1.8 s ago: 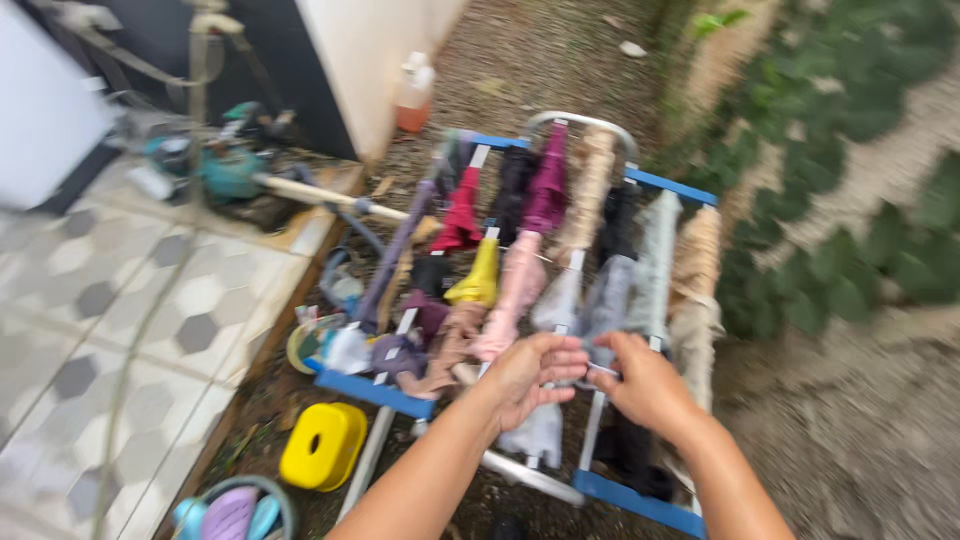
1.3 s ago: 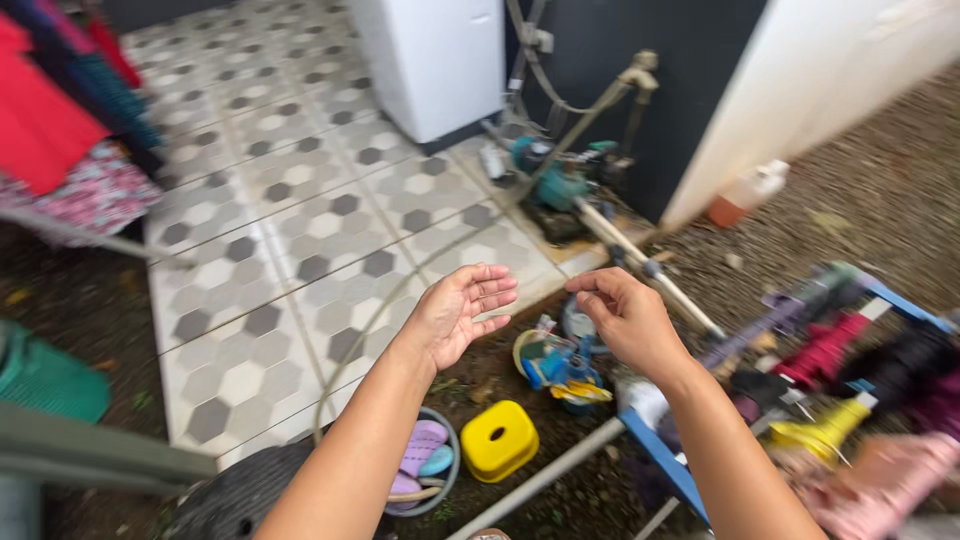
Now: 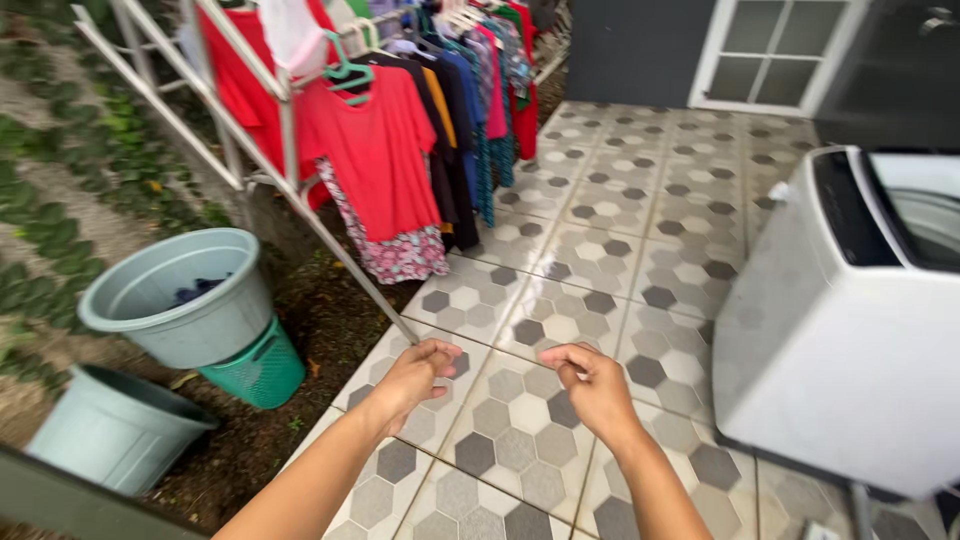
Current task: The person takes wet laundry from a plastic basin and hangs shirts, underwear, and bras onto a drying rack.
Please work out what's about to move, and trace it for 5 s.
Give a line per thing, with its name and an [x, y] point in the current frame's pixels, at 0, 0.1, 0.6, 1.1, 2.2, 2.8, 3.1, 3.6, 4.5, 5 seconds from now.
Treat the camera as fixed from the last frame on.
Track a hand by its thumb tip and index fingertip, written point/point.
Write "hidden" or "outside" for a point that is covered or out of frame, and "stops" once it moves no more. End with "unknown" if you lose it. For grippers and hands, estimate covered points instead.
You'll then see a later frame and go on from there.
navy blue t-shirt: [198, 289] [198, 289] [198, 289] [198, 289] [198, 289] [198, 289] [198, 289] [198, 289] [164, 266] [112, 217]
red patterned sock: hidden hidden [155, 317] [155, 317] [155, 317] [155, 317] [155, 317] [155, 317] [140, 236] [135, 150]
left hand: [446, 357]/[460, 355] [414, 342]/[428, 339] [400, 248]/[402, 249] [457, 159]/[448, 156] [187, 230]/[180, 237] [147, 268]/[152, 274] [144, 296]/[149, 300] [142, 307]/[146, 309] [133, 246]/[131, 251] [19, 192]/[30, 196]
right hand: [557, 364]/[540, 357] [518, 335]/[499, 327] [481, 239]/[465, 240] [488, 147]/[476, 147] [236, 215]/[225, 220] [215, 278]/[211, 283] [189, 327]/[182, 332] [182, 345]/[180, 340] [113, 211]/[106, 211] [94, 123]/[86, 119]

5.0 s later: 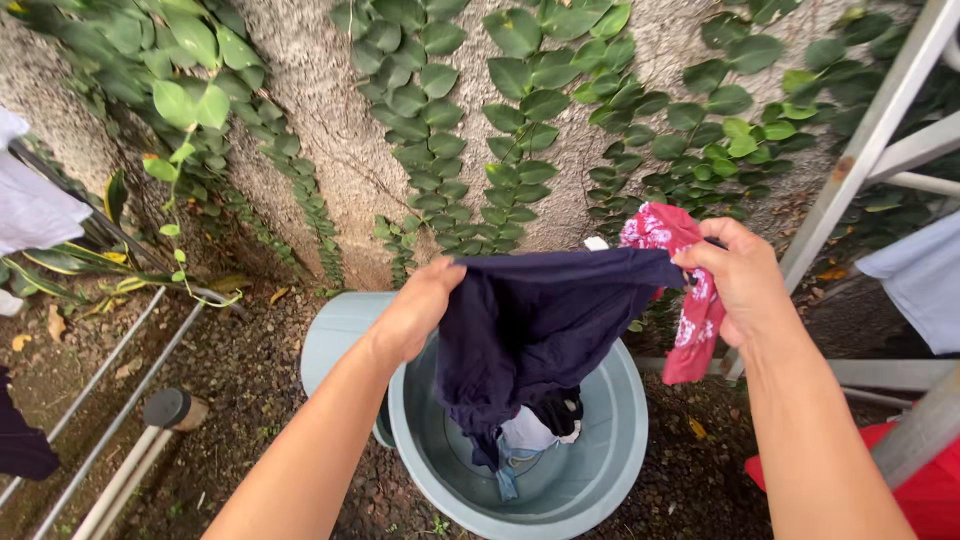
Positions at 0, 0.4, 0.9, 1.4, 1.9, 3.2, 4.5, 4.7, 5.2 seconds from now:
navy blue t-shirt: [533, 330] [498, 296] [558, 315] outside outside outside outside outside outside
red patterned sock: [682, 285] [605, 351] [522, 447] [522, 447] [522, 447] hidden hidden hidden hidden
left hand: [460, 270]/[473, 269] [489, 129]/[515, 120] [552, 330]/[518, 244] outside unknown
right hand: [681, 258]/[683, 234] [598, 346]/[621, 309] [645, 290]/[609, 263] outside unknown

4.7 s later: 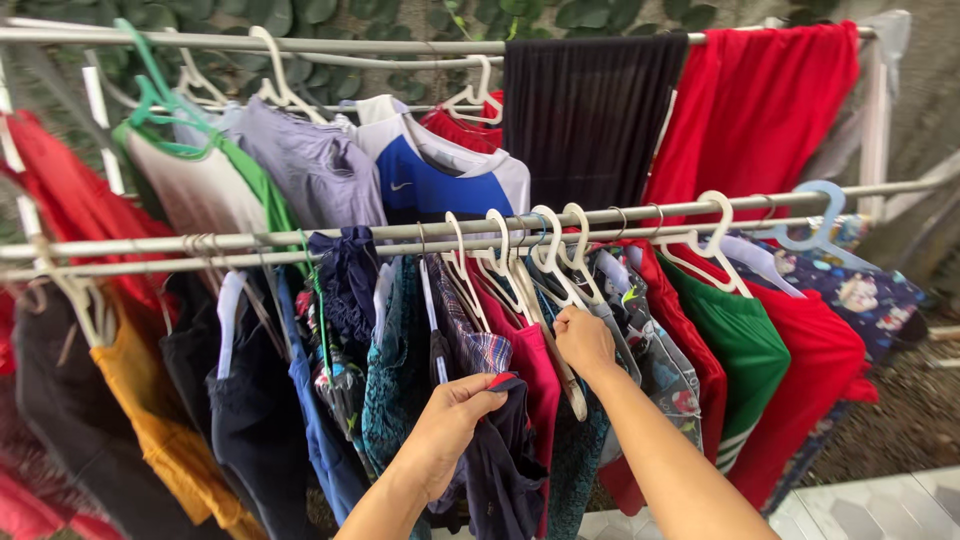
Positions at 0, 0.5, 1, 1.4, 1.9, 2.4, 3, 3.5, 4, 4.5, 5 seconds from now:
navy blue t-shirt: [499, 457] [502, 509] outside outside outside outside outside outside outside [786, 422] [685, 364]
blue wire hanger: hidden [638, 284] [603, 381] [415, 418] [213, 462] [163, 532] outside [887, 487] outside [734, 274] [666, 265]
left hand: [504, 396]/[522, 392] [489, 409]/[501, 390] [446, 425]/[473, 391] [400, 400]/[389, 394] [103, 474]/[120, 453] outside outside [560, 468]/[557, 464] [702, 405]/[731, 359] [673, 397]/[683, 384] [622, 362]/[635, 344]
right hand: [557, 324]/[562, 314] [714, 278]/[711, 283] [767, 358]/[757, 347] [550, 397]/[547, 380] [438, 535]/[448, 514] [461, 497]/[456, 475] outside outside outside [764, 311]/[756, 309] [682, 295]/[682, 284]

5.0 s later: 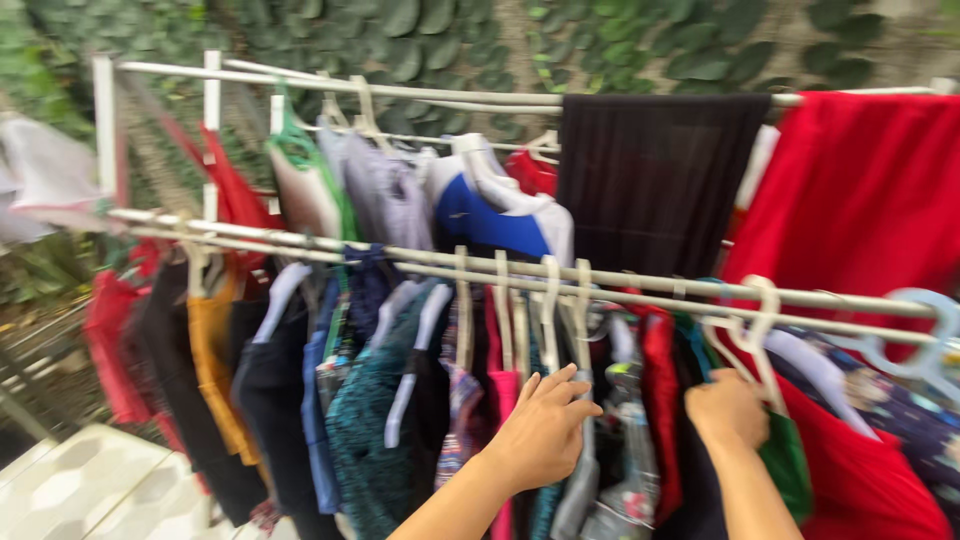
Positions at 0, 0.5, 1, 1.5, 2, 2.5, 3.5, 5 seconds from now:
red patterned sock: hidden hidden hidden [200, 314] [200, 314] [200, 314] [162, 245] [162, 17]
black sock: hidden hidden hidden hidden hidden [207, 299] [161, 231] [178, 1]
left hand: [571, 429]/[594, 415] [119, 427]/[135, 391] outside outside outside [118, 272]/[128, 266] [162, 232]/[171, 240] outside
right hand: [707, 384]/[715, 373] [174, 359]/[158, 356] outside outside [80, 276]/[73, 275] [213, 306]/[210, 306] [155, 236]/[161, 232] outside

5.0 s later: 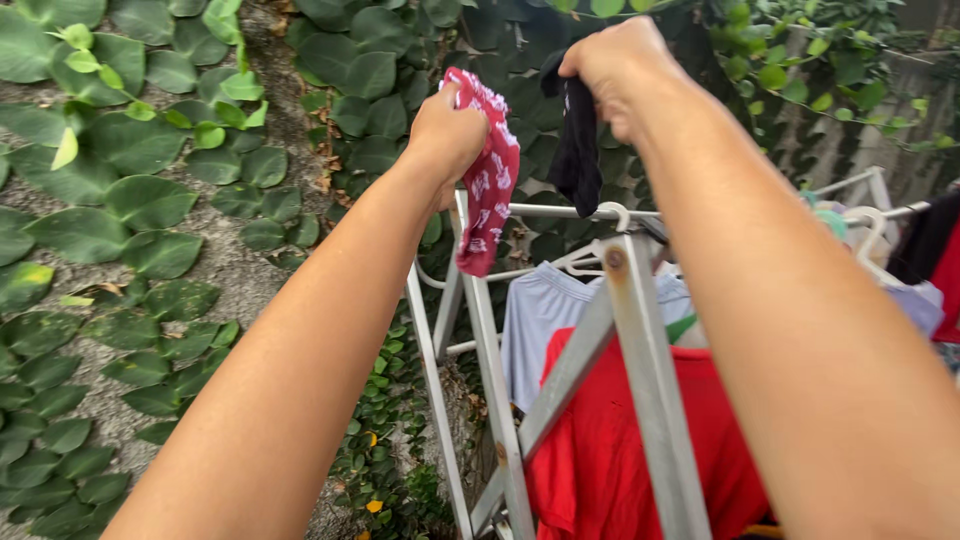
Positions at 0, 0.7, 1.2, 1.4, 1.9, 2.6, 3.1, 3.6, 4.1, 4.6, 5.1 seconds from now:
red patterned sock: [485, 168] [392, 268] [422, 251] [423, 250] [497, 196] [487, 231] stops
black sock: [574, 138] [521, 201] [497, 229] [506, 194] [516, 206] [531, 223] stops
black bra: outside outside outside outside outside outside outside outside outside [350, 420] [735, 231]
left hand: [473, 126]/[489, 100] [387, 224]/[392, 199] [418, 204]/[427, 186] [422, 204]/[432, 189] [495, 149]/[501, 149] [445, 176]/[441, 187] outside outside outside [315, 448]/[311, 439] [770, 259]/[716, 204]
right hand: [566, 61]/[573, 74] [488, 169]/[497, 190] [496, 213]/[497, 202] [519, 196]/[516, 185] [539, 196]/[540, 190] [511, 253]/[513, 237] outside outside outside [405, 341]/[396, 314] outside

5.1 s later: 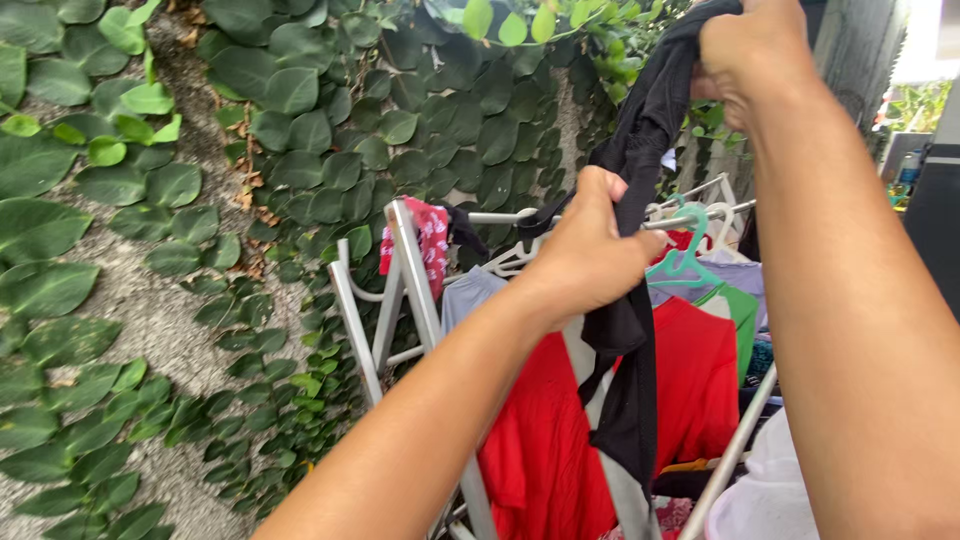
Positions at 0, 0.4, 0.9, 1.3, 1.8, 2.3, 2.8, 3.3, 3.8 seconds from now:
black bra: [630, 225] [606, 286] [609, 325] [593, 280] [591, 310] [591, 310] [591, 310] hidden hidden
left hand: [657, 242]/[616, 204] [694, 275]/[634, 233] [633, 280]/[640, 265] [498, 258]/[505, 241] [525, 269]/[557, 307] [505, 341]/[500, 351] [414, 525]/[424, 531] outside outside
right hand: [708, 31]/[695, 8] [580, 177]/[562, 137] [602, 216]/[589, 223] [567, 201]/[558, 206] [637, 238]/[602, 246] [592, 357]/[587, 383] [411, 486]/[403, 498] outside outside

